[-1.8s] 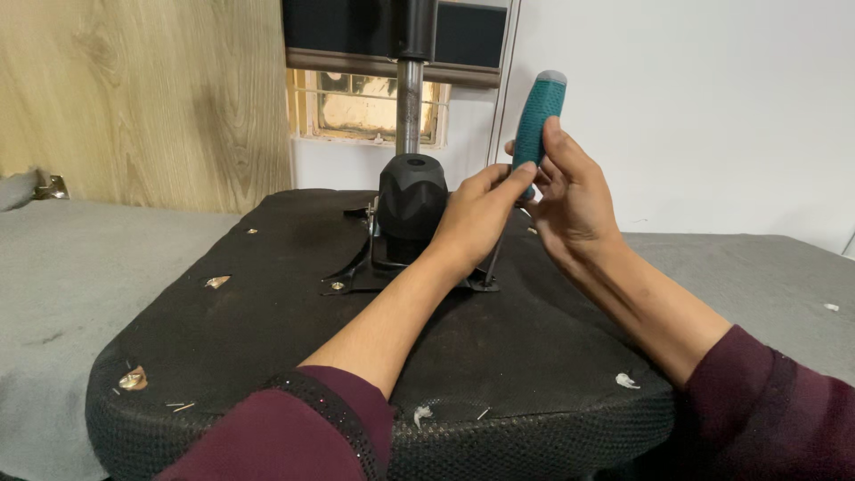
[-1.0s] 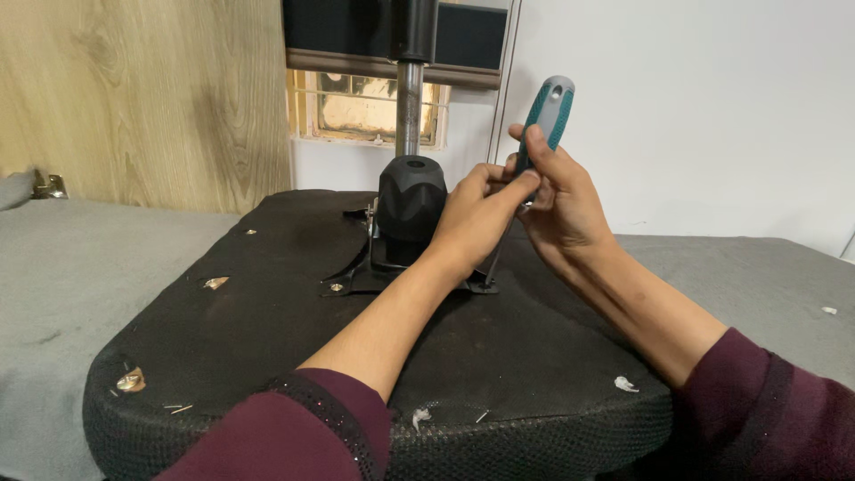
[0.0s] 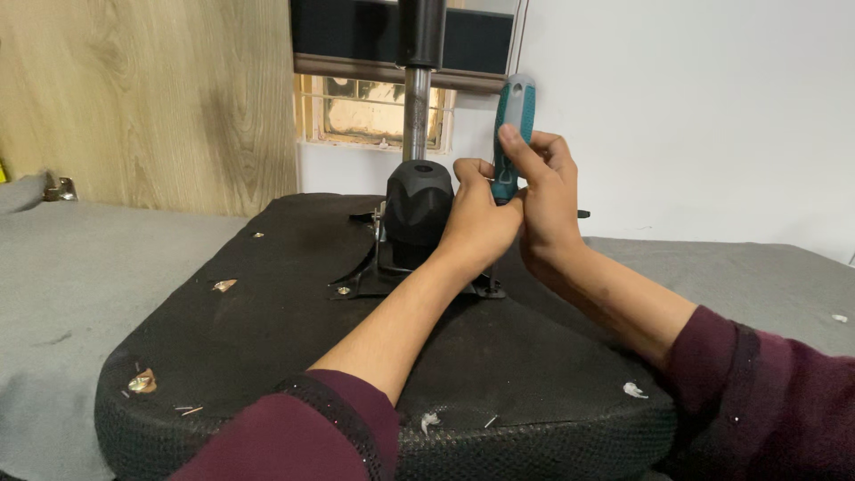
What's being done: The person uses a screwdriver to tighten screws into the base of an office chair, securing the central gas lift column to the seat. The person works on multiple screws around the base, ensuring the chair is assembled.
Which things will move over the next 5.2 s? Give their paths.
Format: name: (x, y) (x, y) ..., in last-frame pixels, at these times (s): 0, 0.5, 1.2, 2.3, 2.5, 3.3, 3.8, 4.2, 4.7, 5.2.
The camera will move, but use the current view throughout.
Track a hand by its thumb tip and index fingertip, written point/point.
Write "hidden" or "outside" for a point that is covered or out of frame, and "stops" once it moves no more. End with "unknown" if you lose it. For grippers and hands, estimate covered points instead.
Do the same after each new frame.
teal and grey screwdriver: (508, 154) (535, 139) (525, 147) (527, 143) (528, 146) (528, 150) (521, 148) (527, 150) (529, 152) (524, 147)
left hand: (524, 192)/(491, 173) (526, 171)/(511, 164) (534, 184)/(506, 168) (526, 168)/(511, 179) (514, 169)/(525, 186) (530, 179)/(510, 191) (527, 178)/(516, 194) (533, 179)/(517, 193) stops
right hand: (511, 130)/(514, 137) (527, 131)/(517, 146) (537, 134)/(510, 139) (558, 124)/(526, 130) (563, 125)/(512, 125) (562, 122)/(541, 125) (545, 120)/(521, 123) (547, 119)/(516, 119) (539, 124)/(517, 126) (543, 116)/(517, 126)

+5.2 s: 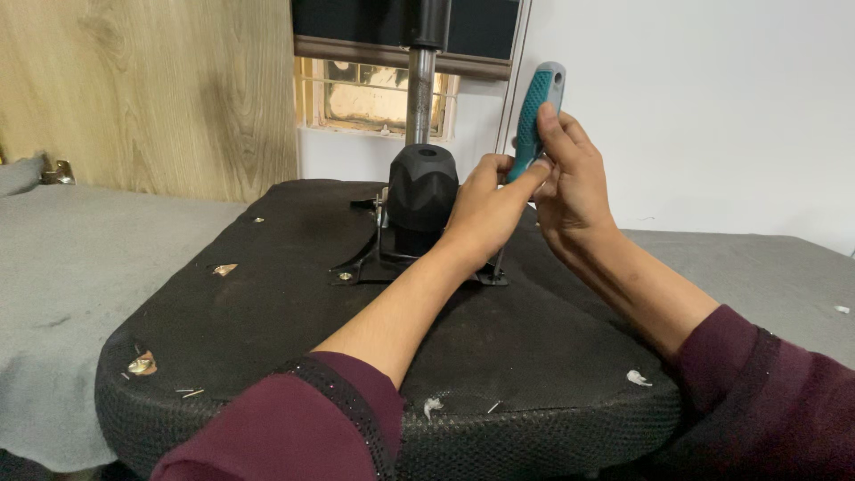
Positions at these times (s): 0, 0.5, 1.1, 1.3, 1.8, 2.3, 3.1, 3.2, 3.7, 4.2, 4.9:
left hand: (543, 163)/(522, 174) (535, 159)/(526, 170) (526, 159)/(528, 177) (534, 165)/(521, 174) (532, 160)/(525, 167) (527, 163)/(526, 184) (522, 158)/(532, 184) (529, 164)/(529, 183) (537, 165)/(521, 175) (523, 149)/(532, 175) (538, 167)/(516, 176)
right hand: (552, 100)/(524, 110) (560, 102)/(530, 122) (569, 104)/(542, 99) (548, 108)/(534, 105) (541, 116)/(538, 104) (550, 113)/(535, 116) (573, 110)/(539, 104) (572, 102)/(534, 114) (576, 109)/(528, 118) (569, 103)/(525, 111) (558, 102)/(536, 110)

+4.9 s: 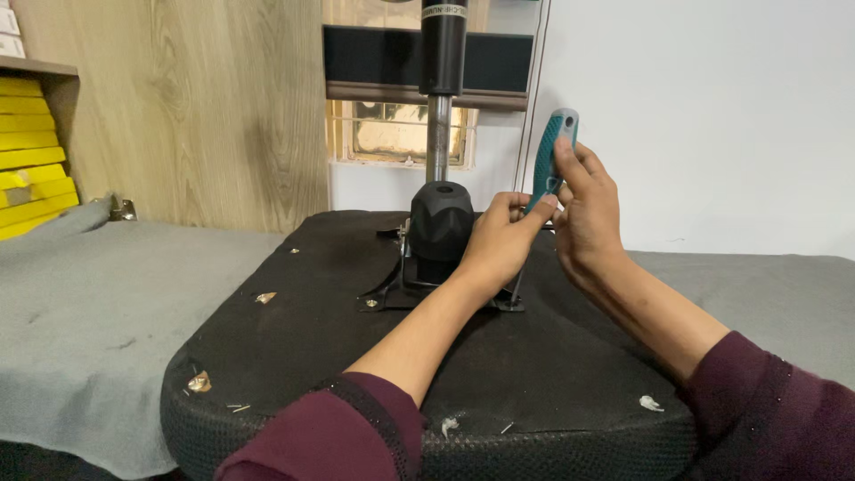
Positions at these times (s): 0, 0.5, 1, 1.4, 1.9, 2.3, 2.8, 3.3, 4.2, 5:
left hand: (551, 197)/(531, 205) (536, 196)/(531, 197) (549, 200)/(532, 204) (545, 195)/(541, 212) (548, 202)/(533, 199) (552, 201)/(537, 199) (545, 205)/(526, 204) (529, 184)/(539, 198) stops
right hand: (567, 139)/(548, 144) (548, 141)/(562, 120) (563, 129)/(560, 118) (571, 130)/(549, 129) (567, 131)/(548, 130) (573, 134)/(543, 138) (559, 134)/(548, 128) (576, 140)/(558, 136) (571, 135)/(542, 133) (563, 138)/(551, 125)

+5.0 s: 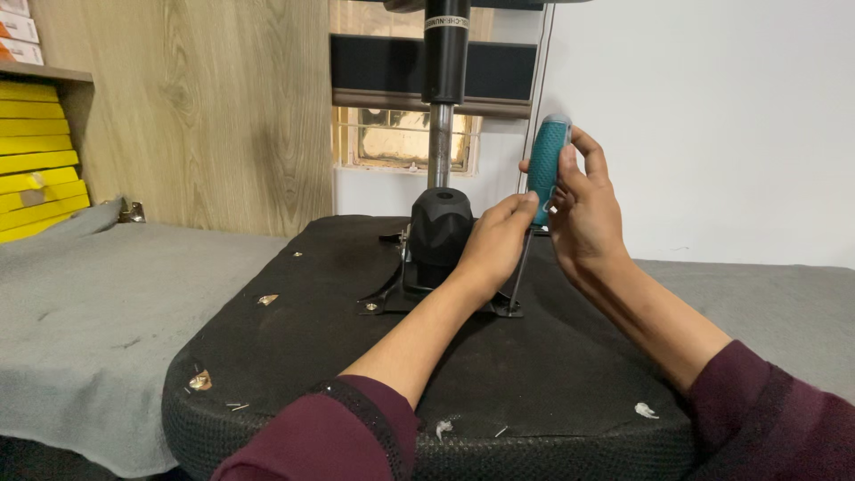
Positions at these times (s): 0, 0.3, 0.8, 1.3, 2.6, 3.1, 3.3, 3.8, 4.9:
left hand: (536, 192)/(542, 199) (547, 203)/(536, 208) (539, 194)/(541, 213) (542, 195)/(545, 212) (552, 200)/(543, 204) (550, 203)/(535, 202) (535, 188)/(551, 203) (539, 203)/(545, 217) (544, 195)/(539, 210)
right hand: (569, 147)/(556, 134) (555, 147)/(550, 138) (566, 148)/(552, 142) (566, 148)/(547, 140) (551, 147)/(542, 154) (574, 142)/(545, 163) (583, 146)/(549, 153) (589, 144)/(551, 151) (571, 144)/(540, 151)

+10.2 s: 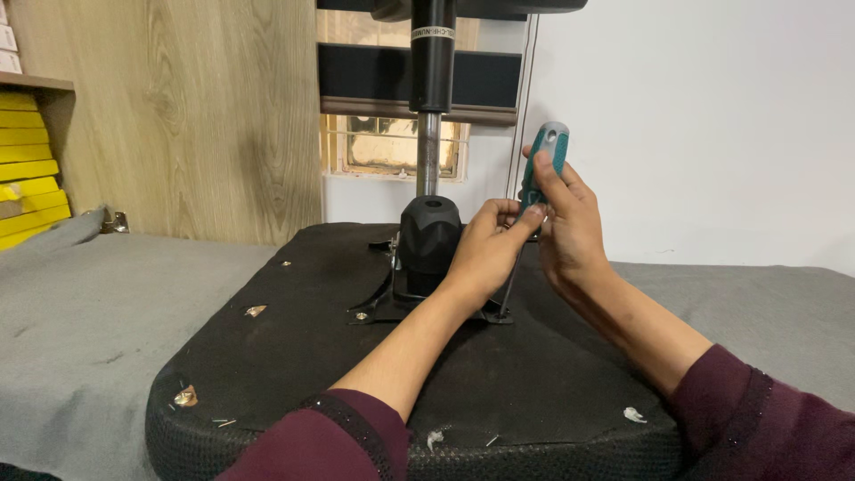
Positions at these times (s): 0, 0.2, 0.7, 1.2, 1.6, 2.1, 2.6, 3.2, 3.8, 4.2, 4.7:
right hand: (547, 156)/(521, 156) (556, 154)/(530, 157) (560, 157)/(525, 160) (551, 158)/(529, 167) (561, 155)/(531, 169) (551, 151)/(529, 152) (565, 157)/(537, 156) (555, 150)/(538, 140) (558, 142)/(531, 156) (558, 149)/(523, 154) (562, 147)/(525, 148)

